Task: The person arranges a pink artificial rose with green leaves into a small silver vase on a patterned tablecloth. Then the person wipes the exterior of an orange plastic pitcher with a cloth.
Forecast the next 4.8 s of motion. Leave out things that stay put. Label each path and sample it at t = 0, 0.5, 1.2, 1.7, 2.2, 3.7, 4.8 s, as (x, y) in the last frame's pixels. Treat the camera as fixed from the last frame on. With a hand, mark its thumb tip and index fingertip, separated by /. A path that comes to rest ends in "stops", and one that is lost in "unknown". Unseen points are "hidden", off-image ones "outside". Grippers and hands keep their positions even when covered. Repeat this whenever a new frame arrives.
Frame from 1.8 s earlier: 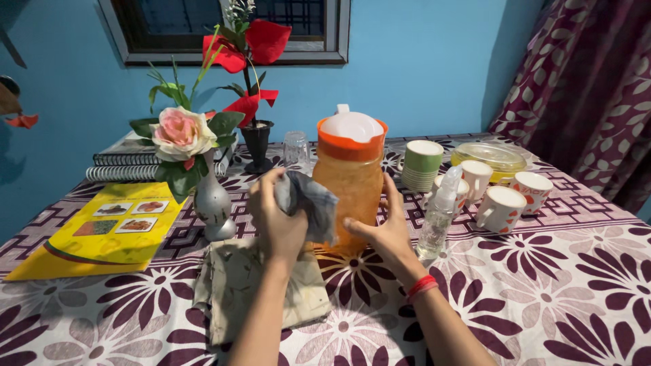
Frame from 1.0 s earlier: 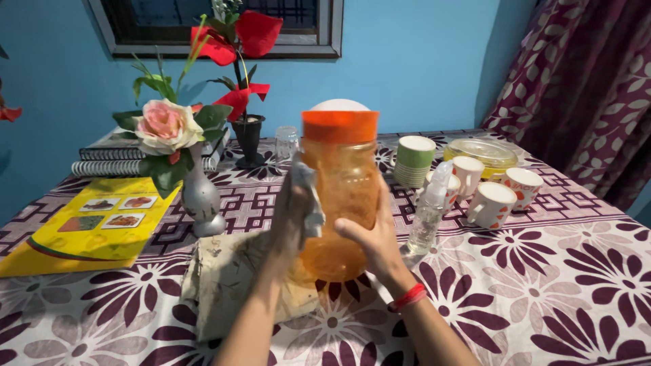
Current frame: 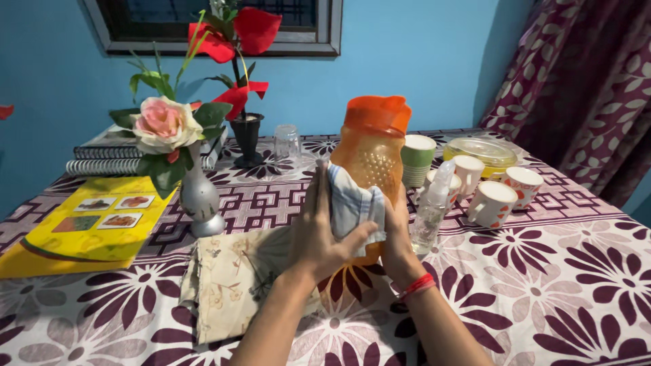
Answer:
orange plastic pitcher: (366, 175) (329, 204) (328, 190) (338, 189) (359, 178) (358, 170) (320, 178)
white cloth with blue stripes: (356, 206) (298, 183) (295, 183) (316, 189) (323, 199) (343, 188) (336, 232)
left hand: (369, 223)/(318, 164) (292, 170)/(307, 168) (313, 182)/(306, 157) (320, 186)/(312, 164) (333, 202)/(336, 194) (361, 232)/(327, 159) (317, 192)/(323, 188)
right hand: (379, 192)/(382, 169) (346, 211)/(347, 181) (368, 197)/(371, 176) (341, 215)/(365, 179) (381, 192)/(373, 176) (350, 203)/(370, 167) (364, 205)/(366, 187)

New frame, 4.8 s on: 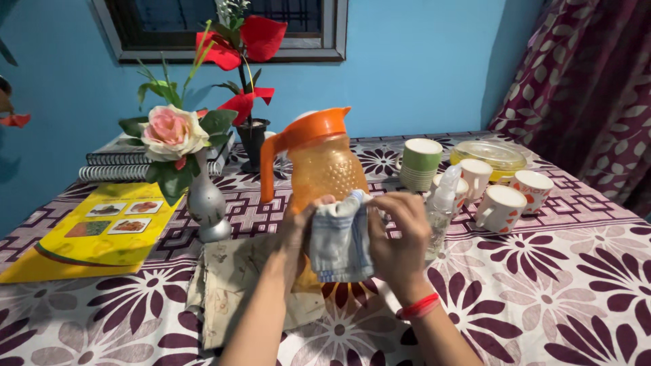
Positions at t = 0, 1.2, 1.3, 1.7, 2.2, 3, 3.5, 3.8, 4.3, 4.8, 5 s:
orange plastic pitcher: (325, 185) (353, 207) (349, 207) (348, 190) (323, 204) (333, 235) (319, 205) (332, 209) (340, 178) (323, 191) (311, 186)
white cloth with blue stripes: (342, 239) (409, 238) (404, 236) (389, 224) (399, 214) (419, 205) (345, 166) (401, 139) (419, 197) (348, 198) (333, 206)
left hand: (322, 199)/(328, 195) (331, 230)/(330, 197) (327, 215)/(326, 196) (358, 220)/(328, 161) (270, 207)/(317, 192) (312, 222)/(320, 170) (352, 225)/(318, 166) (348, 226)/(322, 170) (354, 226)/(303, 153) (352, 216)/(313, 156) (334, 206)/(315, 159)
right hand: (369, 212)/(371, 194) (394, 192)/(363, 196) (395, 190)/(367, 191) (388, 208)/(374, 212) (421, 196)/(399, 180) (417, 191)/(401, 208) (331, 170)/(369, 132) (388, 123)/(375, 136) (401, 191)/(386, 199) (340, 218)/(347, 178) (327, 257)/(313, 211)

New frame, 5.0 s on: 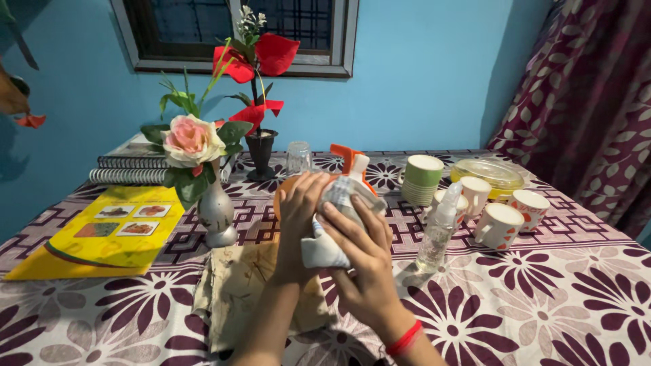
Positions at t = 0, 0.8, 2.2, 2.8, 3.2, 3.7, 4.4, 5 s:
orange plastic pitcher: (320, 198) (309, 204) (316, 208) (311, 205) (316, 205) (322, 209) (303, 192) (334, 202)
white cloth with blue stripes: (341, 219) (346, 217) (351, 203) (359, 217) (372, 229) (370, 201) (341, 211) (420, 224)
left hand: (341, 218)/(325, 173) (353, 226)/(335, 186) (341, 229)/(327, 182) (346, 229)/(326, 182) (340, 227)/(322, 179) (344, 227)/(334, 185) (355, 225)/(343, 191) (369, 233)/(311, 174)
right hand: (333, 267)/(323, 223) (340, 232)/(352, 188) (347, 225)/(334, 202) (350, 255)/(328, 233) (369, 266)/(342, 241) (370, 217)/(370, 197) (343, 219)/(346, 185) (437, 219)/(434, 196)

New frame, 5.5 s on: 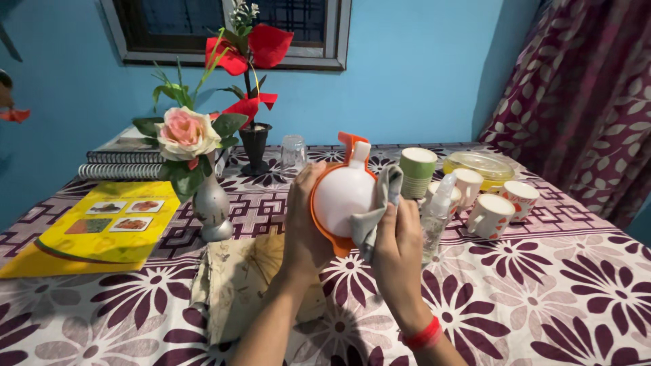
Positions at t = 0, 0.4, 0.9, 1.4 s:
orange plastic pitcher: (341, 201) (320, 189) (327, 226) (325, 226)
white cloth with blue stripes: (378, 208) (415, 190) (350, 153) (359, 161)
left hand: (362, 223)/(318, 170) (327, 205)/(286, 154) (291, 205)/(292, 161) (295, 206)/(295, 164)
right hand: (391, 206)/(378, 205) (430, 186)/(410, 182) (354, 167)/(357, 135) (358, 180)/(374, 140)

